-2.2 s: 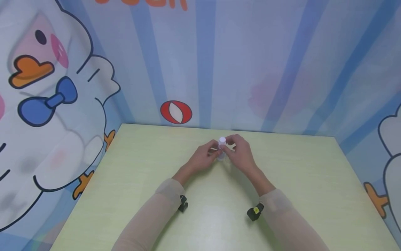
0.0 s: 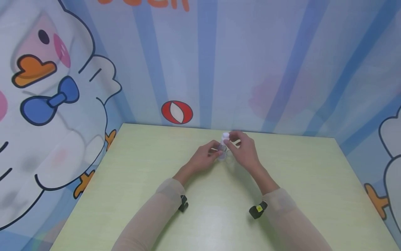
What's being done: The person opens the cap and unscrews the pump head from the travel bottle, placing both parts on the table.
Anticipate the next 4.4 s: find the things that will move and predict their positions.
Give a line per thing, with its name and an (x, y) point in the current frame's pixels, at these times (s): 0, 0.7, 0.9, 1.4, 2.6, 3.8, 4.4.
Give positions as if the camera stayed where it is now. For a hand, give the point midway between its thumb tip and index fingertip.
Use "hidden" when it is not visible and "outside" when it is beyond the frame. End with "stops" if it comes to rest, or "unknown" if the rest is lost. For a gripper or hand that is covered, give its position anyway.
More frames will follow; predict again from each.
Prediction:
white pump head: (226, 137) (228, 138) (228, 138) (231, 139) (234, 141) (239, 144) (239, 146)
right hand: (224, 137) (226, 137) (227, 138) (229, 138) (232, 140) (237, 143) (237, 144)

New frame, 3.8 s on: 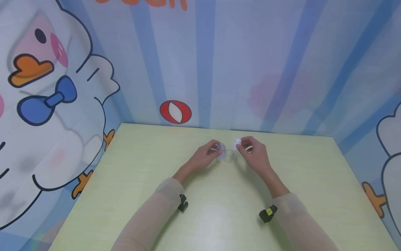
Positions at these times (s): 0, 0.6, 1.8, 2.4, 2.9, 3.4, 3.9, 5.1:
white pump head: (237, 143) (237, 145) (238, 150) (238, 154) (236, 155) stops
right hand: (235, 142) (235, 143) (237, 148) (236, 151) stops

